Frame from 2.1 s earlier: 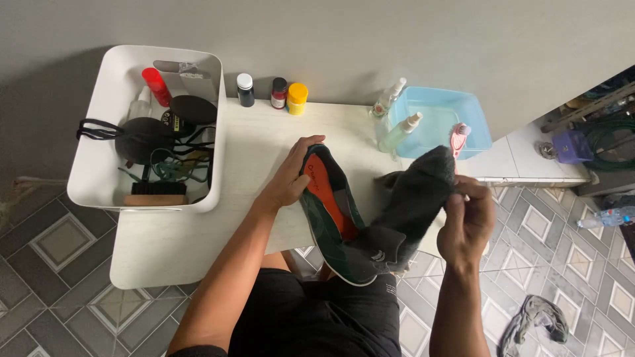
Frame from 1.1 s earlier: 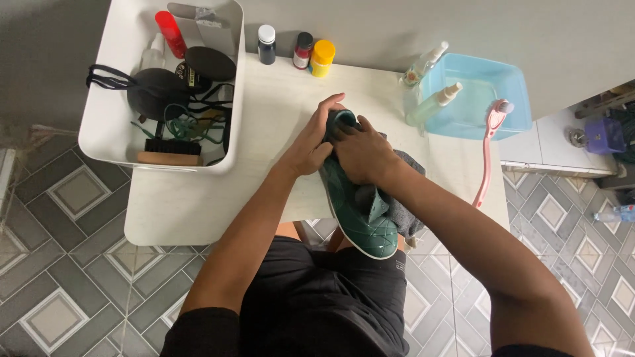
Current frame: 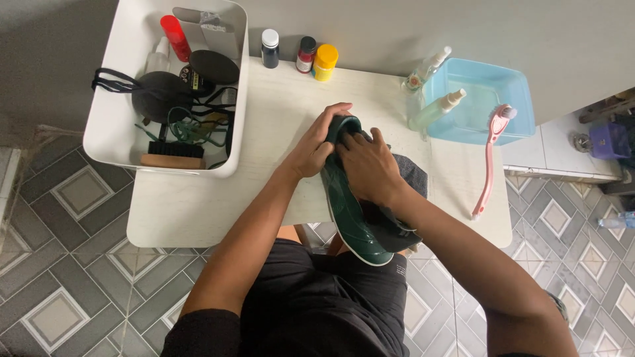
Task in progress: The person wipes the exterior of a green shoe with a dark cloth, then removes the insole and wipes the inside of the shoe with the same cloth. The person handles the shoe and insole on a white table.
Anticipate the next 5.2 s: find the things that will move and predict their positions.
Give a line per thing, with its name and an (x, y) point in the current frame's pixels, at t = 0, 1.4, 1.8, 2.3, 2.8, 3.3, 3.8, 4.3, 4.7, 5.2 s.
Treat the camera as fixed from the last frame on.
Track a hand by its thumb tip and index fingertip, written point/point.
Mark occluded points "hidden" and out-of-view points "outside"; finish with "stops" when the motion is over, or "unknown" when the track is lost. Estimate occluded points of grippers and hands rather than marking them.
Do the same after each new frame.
green shoe with orange insole: (351, 196) (362, 202) (362, 201) (364, 200) (364, 200) (366, 202) (366, 202) (364, 208) stops
dark gray cloth: (399, 196) (405, 186) (406, 186) (410, 186) stops
left hand: (329, 147)/(349, 106) (338, 122)/(352, 122) (338, 121)/(353, 122) (339, 121)/(353, 122) (340, 121)/(354, 122) stops
right hand: (355, 171)/(345, 160) (356, 163)/(345, 155) (349, 163)/(346, 165) (350, 166)/(340, 164) (349, 165)/(344, 165) (351, 166)/(348, 171) (348, 166)/(347, 171) (356, 175)/(351, 172) (354, 176)/(351, 177) (353, 173)/(345, 168)

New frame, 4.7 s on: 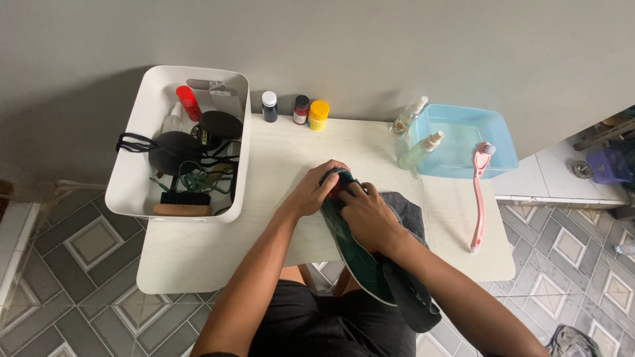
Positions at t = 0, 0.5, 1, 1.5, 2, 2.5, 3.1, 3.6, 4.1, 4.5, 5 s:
right hand: (351, 217)/(348, 218) (350, 215)/(342, 211) (345, 210)/(343, 214) (346, 209)/(347, 214) (343, 200)/(341, 203) (344, 195)/(340, 195) (342, 204)/(342, 207) (342, 195)/(338, 199) (348, 205)/(346, 211) (349, 214)/(349, 223) (338, 216)/(332, 199)

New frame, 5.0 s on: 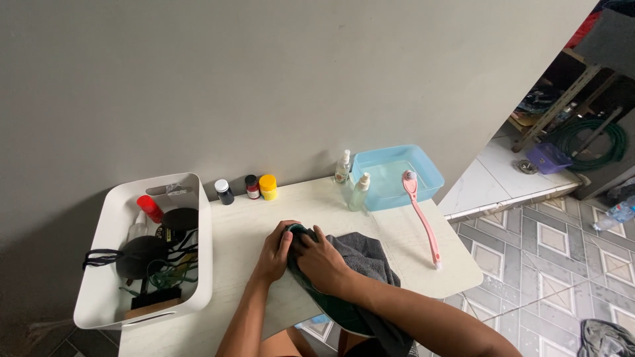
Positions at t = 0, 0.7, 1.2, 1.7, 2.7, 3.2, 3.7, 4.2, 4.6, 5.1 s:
green shoe with orange insole: (329, 292) (328, 294) (329, 293) (329, 289) (315, 288) (325, 283) stops
dark gray cloth: (365, 262) (365, 264) (363, 266) (371, 299) (342, 235) (333, 259) (355, 267) (351, 266) (356, 267) (355, 268)
right hand: (306, 271)/(297, 257) (308, 264)/(302, 260) (309, 265)/(298, 255) (331, 269)/(321, 271) (325, 280)/(358, 215) (305, 272)/(303, 245) (321, 280)/(329, 290) (273, 264)/(282, 266) (285, 283)/(305, 275) (276, 277)/(288, 255)

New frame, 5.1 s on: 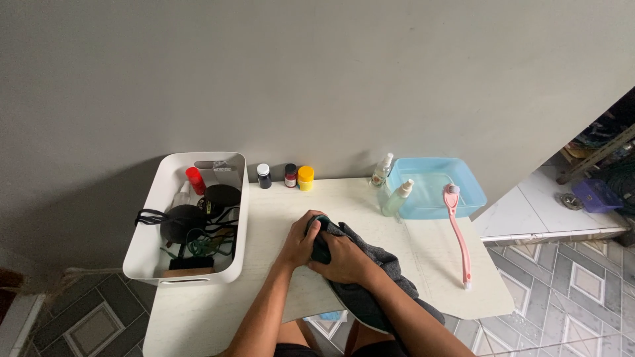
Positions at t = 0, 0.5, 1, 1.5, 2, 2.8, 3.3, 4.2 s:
right hand: (305, 261)/(317, 243) (343, 287)/(356, 277) (304, 232)/(310, 234) (310, 266)/(342, 264) (304, 261)/(313, 252) (308, 263)/(318, 246) (307, 263)/(316, 247) (305, 264)/(316, 253)

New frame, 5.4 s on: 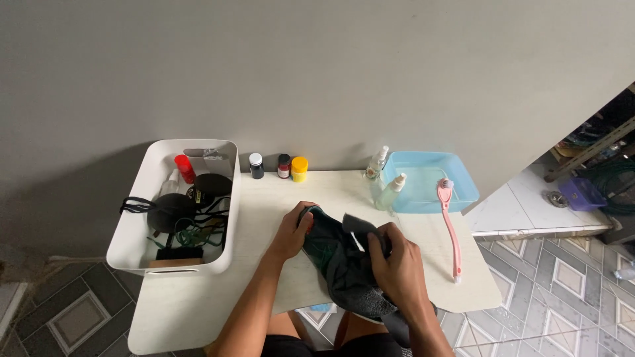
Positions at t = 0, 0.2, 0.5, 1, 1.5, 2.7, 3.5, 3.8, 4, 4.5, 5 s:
dark gray cloth: (359, 272) (350, 270) (366, 268) (368, 262) (370, 266) (372, 266) (374, 264) stops
right hand: (371, 236)/(378, 246) (331, 239)/(328, 223) (300, 254)/(311, 233) (297, 251)/(314, 251) (303, 255)/(321, 249) (306, 258)/(316, 252) (302, 257)/(310, 233) (303, 255)/(307, 241) (301, 252)/(311, 242) (304, 259)/(310, 242) (305, 259)/(310, 236)

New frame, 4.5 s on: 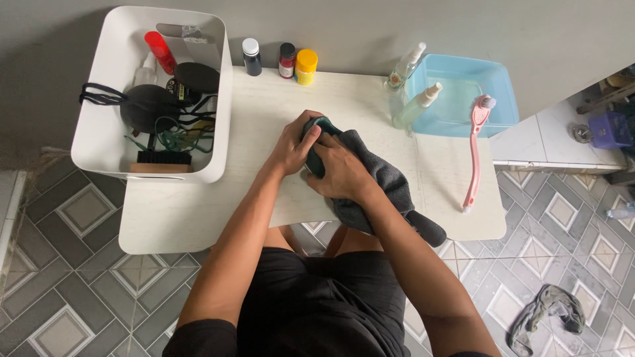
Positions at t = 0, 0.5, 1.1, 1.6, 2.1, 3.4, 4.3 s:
dark gray cloth: (381, 184) (379, 184) (382, 183) (373, 202) (374, 209) (380, 215) hidden
left hand: (316, 125)/(326, 124) (317, 124)/(326, 123) (318, 122)/(328, 122) (317, 121)/(327, 125) (321, 124)/(329, 125) (315, 121)/(324, 123) (307, 181)/(290, 164)
right hand: (304, 176)/(312, 157) (305, 176)/(313, 150) (304, 175)/(312, 151) (315, 169)/(334, 172) (305, 179)/(333, 181) (336, 201)/(344, 186) unknown

